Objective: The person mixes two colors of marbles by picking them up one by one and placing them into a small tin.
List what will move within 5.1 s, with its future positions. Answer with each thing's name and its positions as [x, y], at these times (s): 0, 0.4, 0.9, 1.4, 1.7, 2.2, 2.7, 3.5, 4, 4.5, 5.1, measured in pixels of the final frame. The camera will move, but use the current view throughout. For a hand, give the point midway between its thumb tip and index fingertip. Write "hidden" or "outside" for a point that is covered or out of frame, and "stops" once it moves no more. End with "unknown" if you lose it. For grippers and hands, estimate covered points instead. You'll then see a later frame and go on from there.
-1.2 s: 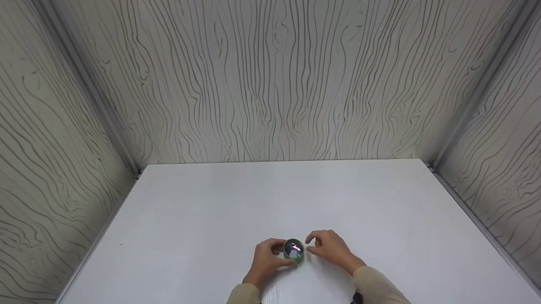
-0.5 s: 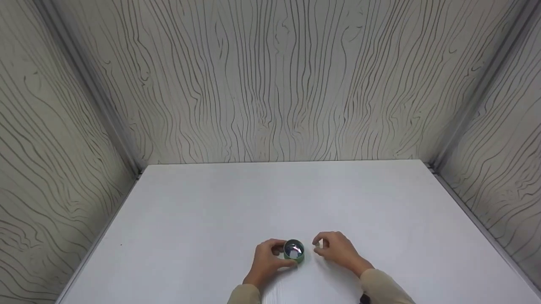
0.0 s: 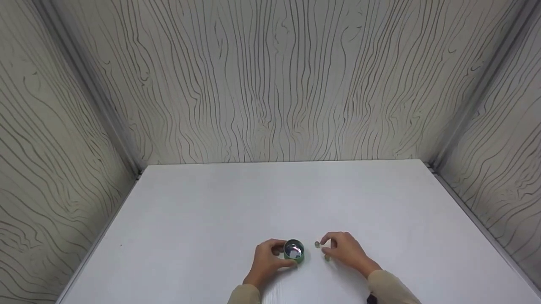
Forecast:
light blue glass marble: hidden [329, 252] [329, 252] [329, 252] [329, 252] [329, 252] [329, 253] [329, 252] [328, 252] [322, 250] [311, 249]
green glass marble: [327, 258] [327, 258] [327, 258] [327, 258] [327, 258] [326, 258] [321, 259] [310, 266] [300, 271] [300, 274] [297, 277]
right hand: [327, 254] [332, 254] [337, 257] [336, 260] [336, 260] [335, 261] [336, 261] [336, 259] [334, 259] [328, 258] [316, 255]

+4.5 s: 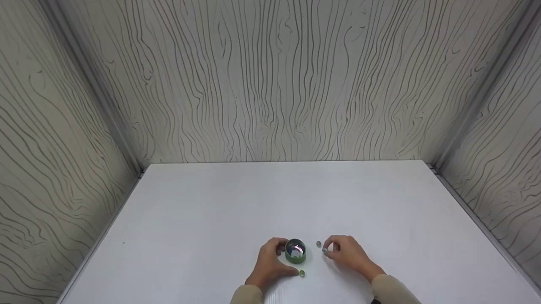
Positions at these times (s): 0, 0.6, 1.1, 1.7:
light blue glass marble: [324, 250] [312, 249] [305, 248] [302, 249]
green glass marble: [302, 274] [299, 276] [294, 281] [282, 284]
right hand: [329, 257] [318, 255] [311, 255] [309, 255]

